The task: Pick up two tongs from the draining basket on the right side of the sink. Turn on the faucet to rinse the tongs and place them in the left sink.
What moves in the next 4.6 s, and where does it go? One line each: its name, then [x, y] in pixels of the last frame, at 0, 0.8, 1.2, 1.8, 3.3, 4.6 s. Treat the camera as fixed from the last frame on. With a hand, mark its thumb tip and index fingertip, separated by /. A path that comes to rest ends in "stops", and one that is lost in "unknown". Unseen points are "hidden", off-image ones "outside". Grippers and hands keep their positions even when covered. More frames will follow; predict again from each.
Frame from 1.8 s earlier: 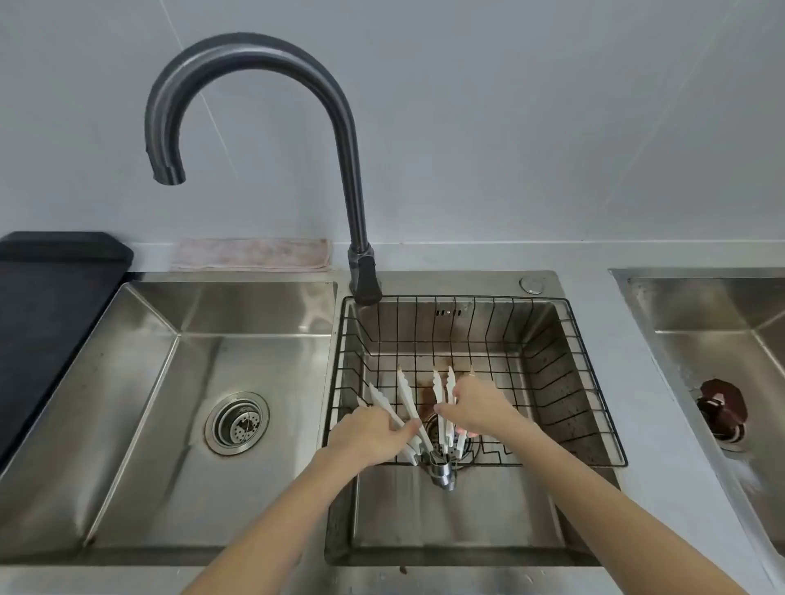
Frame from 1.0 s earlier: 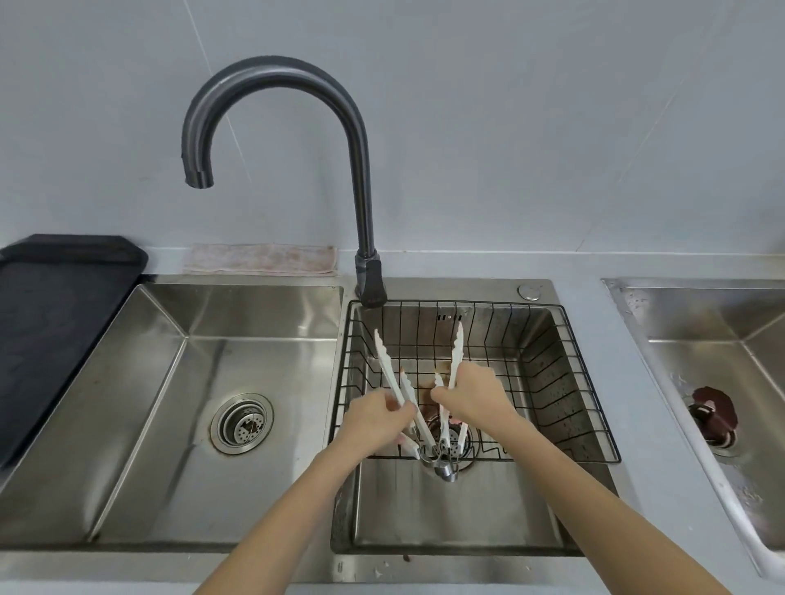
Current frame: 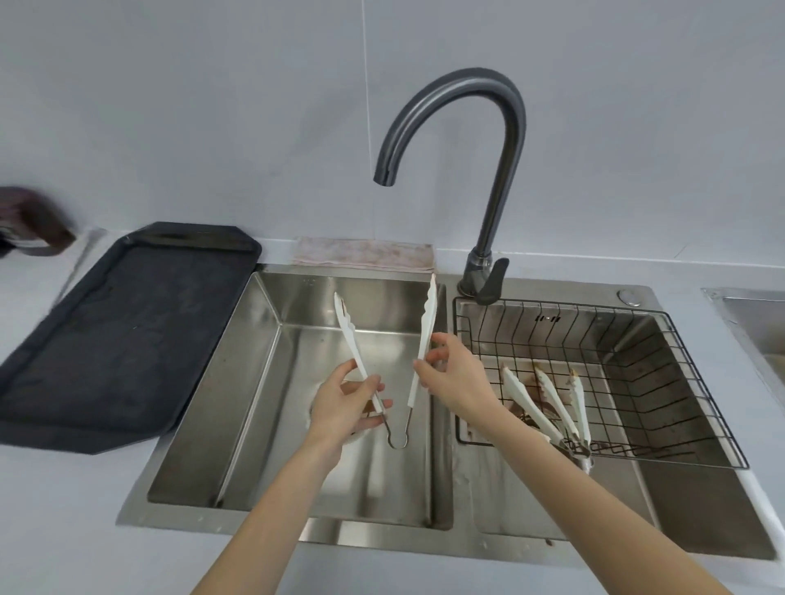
white tongs with metal hinge: [392, 364] [340, 337] [331, 352] [332, 358] [329, 330] [410, 336]
left hand: [380, 375]/[372, 364] [327, 350]/[326, 337] [316, 362]/[316, 346] [315, 369]/[314, 352] [315, 342]/[307, 328] [388, 336]/[402, 335]
right hand: [412, 355]/[427, 329] [491, 263]/[500, 273] [494, 271]/[495, 283] [492, 277]/[505, 279] [378, 288]/[360, 285] [414, 271]/[416, 273]

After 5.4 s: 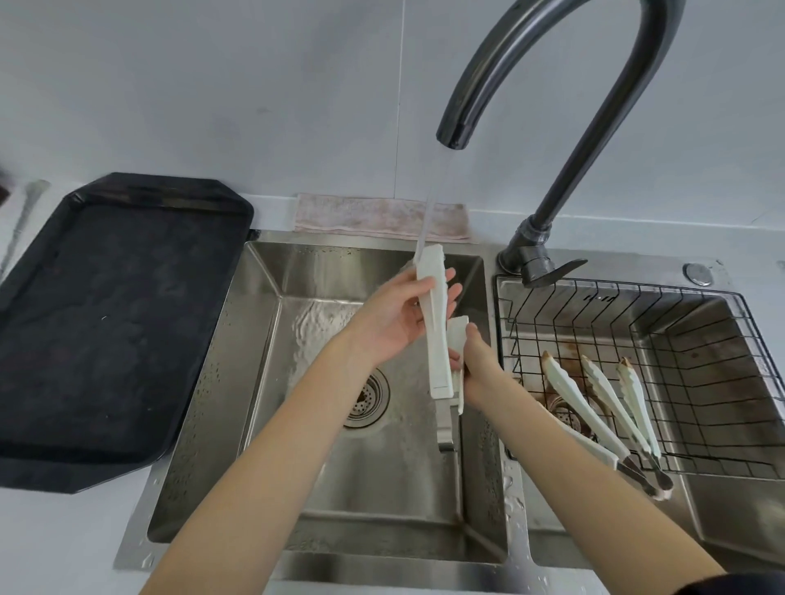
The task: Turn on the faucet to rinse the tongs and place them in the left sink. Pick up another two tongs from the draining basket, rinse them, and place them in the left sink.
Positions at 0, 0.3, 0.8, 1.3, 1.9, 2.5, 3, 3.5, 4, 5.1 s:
white tongs with metal hinge: [445, 350] [439, 355] [427, 357] [406, 325] [404, 368] [390, 401] [391, 401] [388, 412] stops
left hand: [438, 280]/[448, 262] [422, 240]/[437, 265] [375, 244]/[383, 274] [369, 299]/[367, 293] [373, 332]/[361, 322] [371, 363]/[369, 355] [377, 367]/[365, 354] [403, 367]/[380, 316] [517, 387]/[498, 318] [575, 446]/[572, 429]
right hand: [468, 320]/[437, 334] [475, 311]/[447, 326] [463, 281]/[454, 276] [395, 245]/[406, 239] [436, 310]/[435, 308] [421, 363]/[418, 358] [417, 363]/[428, 355] [415, 358]/[433, 318] [547, 374]/[557, 327] [621, 411]/[649, 417]

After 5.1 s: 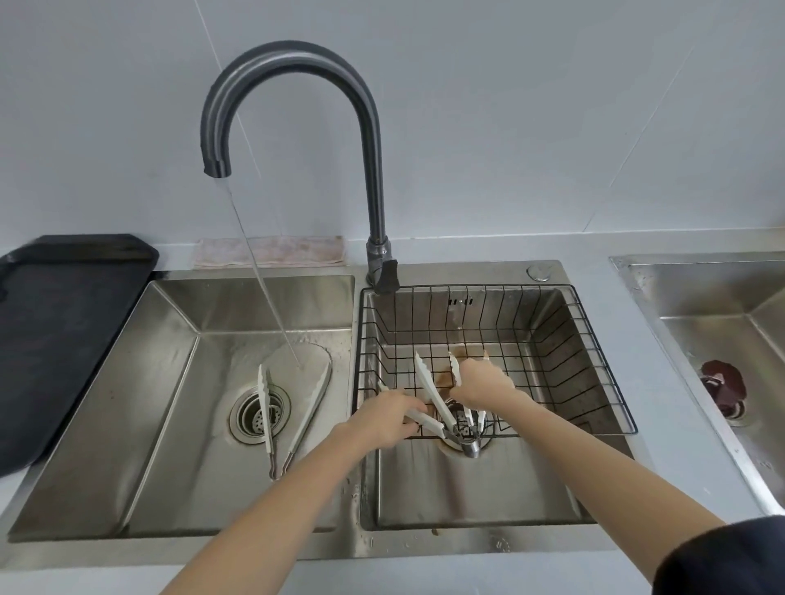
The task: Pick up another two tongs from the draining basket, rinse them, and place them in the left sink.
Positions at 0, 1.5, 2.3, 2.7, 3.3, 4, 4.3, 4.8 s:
white tongs with metal hinge: [440, 415] [337, 390] [244, 371] [234, 356] [222, 347] [226, 347] [228, 347] [248, 349]
left hand: [415, 424]/[422, 412] [306, 388]/[307, 366] [214, 370]/[221, 367] [211, 361]/[216, 361] [187, 325]/[187, 310] [187, 325]/[197, 315] [196, 333]/[201, 333] [238, 337]/[252, 335]
right hand: [457, 389]/[467, 388] [354, 375]/[364, 372] [242, 324]/[246, 328] [242, 295]/[231, 300] [263, 294]/[242, 293] [252, 269]/[245, 284] [265, 263]/[236, 289] [259, 276]/[248, 278]

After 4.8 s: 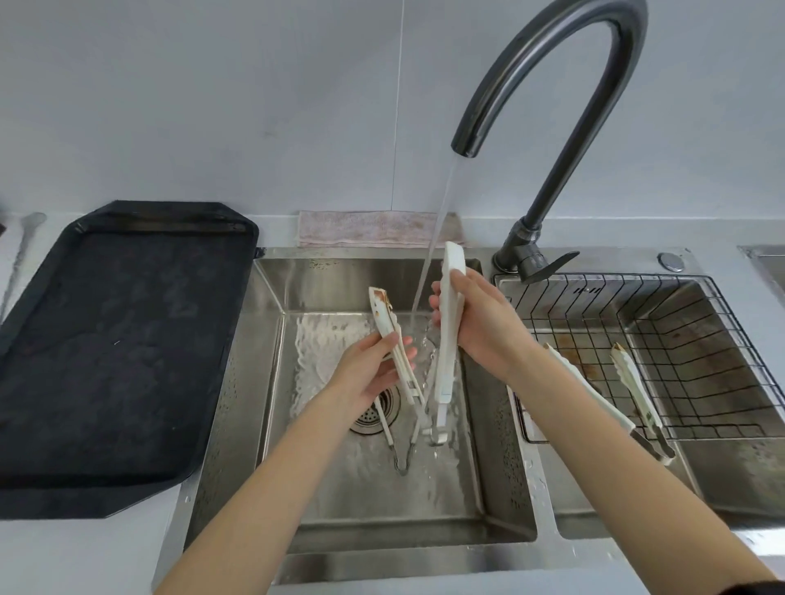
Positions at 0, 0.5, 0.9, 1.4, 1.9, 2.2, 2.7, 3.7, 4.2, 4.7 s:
white tongs with metal hinge: [424, 350] [468, 330] [479, 330] [459, 340] [455, 341] [448, 343] [427, 306] [408, 403] [403, 431] [399, 432]
left hand: [402, 334]/[409, 330] [436, 319]/[445, 315] [435, 295]/[450, 309] [443, 273]/[450, 280] [436, 245]/[448, 264] [402, 249]/[416, 262] [387, 285]/[402, 284] [372, 379]/[369, 366] [371, 401]/[368, 391] [375, 404]/[369, 395]
right hand: [450, 270]/[439, 271] [499, 245]/[485, 250] [524, 253]/[505, 252] [488, 310]/[471, 309] [464, 308]/[444, 312] [486, 291]/[460, 290] [429, 248]/[425, 243] [438, 355]/[431, 362] [434, 384]/[433, 390] [430, 394]/[435, 393]

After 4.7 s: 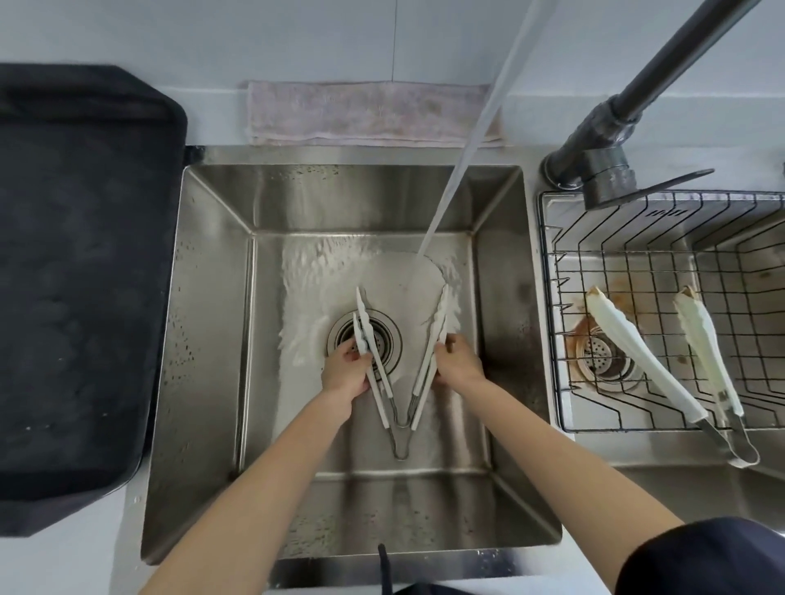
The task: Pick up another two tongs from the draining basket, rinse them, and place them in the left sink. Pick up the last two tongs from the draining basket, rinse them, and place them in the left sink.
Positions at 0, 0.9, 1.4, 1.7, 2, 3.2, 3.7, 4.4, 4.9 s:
white tongs with metal hinge: [686, 367] [686, 367] [686, 367] [686, 367] [685, 371] [650, 365] [506, 385] [416, 319] [385, 293]
left hand: [370, 356]/[364, 341] [434, 336]/[408, 273] [646, 358]/[623, 271] [711, 367]/[689, 288] [711, 367]/[675, 309] [634, 350]/[588, 315] [445, 370]/[450, 359] [375, 323]/[389, 309] [341, 276]/[338, 262]
right hand: [438, 341]/[443, 335] [493, 336]/[515, 267] [678, 354]/[702, 280] [732, 356]/[741, 293] [716, 360]/[725, 299] [709, 343]/[752, 268] [565, 321]/[541, 327] [436, 214]/[412, 228] [435, 216]/[407, 211]

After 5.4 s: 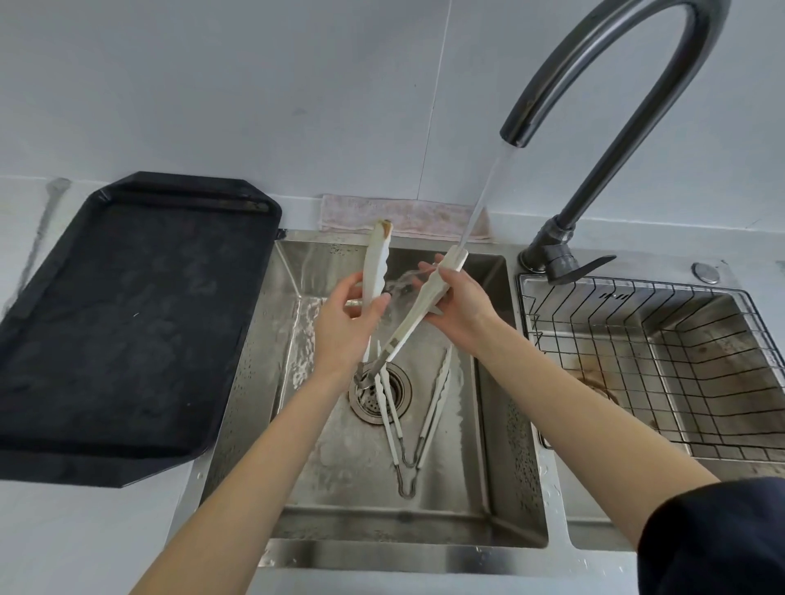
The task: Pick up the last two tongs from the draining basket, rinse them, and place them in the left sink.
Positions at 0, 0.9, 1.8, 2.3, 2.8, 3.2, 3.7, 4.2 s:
white tongs with metal hinge: [392, 309] [469, 326] [479, 343] [473, 344] [442, 328] [432, 305] [428, 375] [414, 440]
left hand: [387, 292]/[368, 270] [447, 317]/[452, 305] [475, 255]/[483, 261] [462, 236]/[471, 246] [363, 245]/[394, 262] [408, 273]/[396, 261] [404, 355]/[390, 323] [386, 412]/[374, 384]
right hand: [435, 269]/[426, 261] [483, 249]/[487, 267] [501, 289]/[470, 302] [503, 279]/[475, 282] [447, 266]/[445, 261] [445, 234]/[444, 236] [464, 324]/[458, 329] [450, 390]/[453, 392]

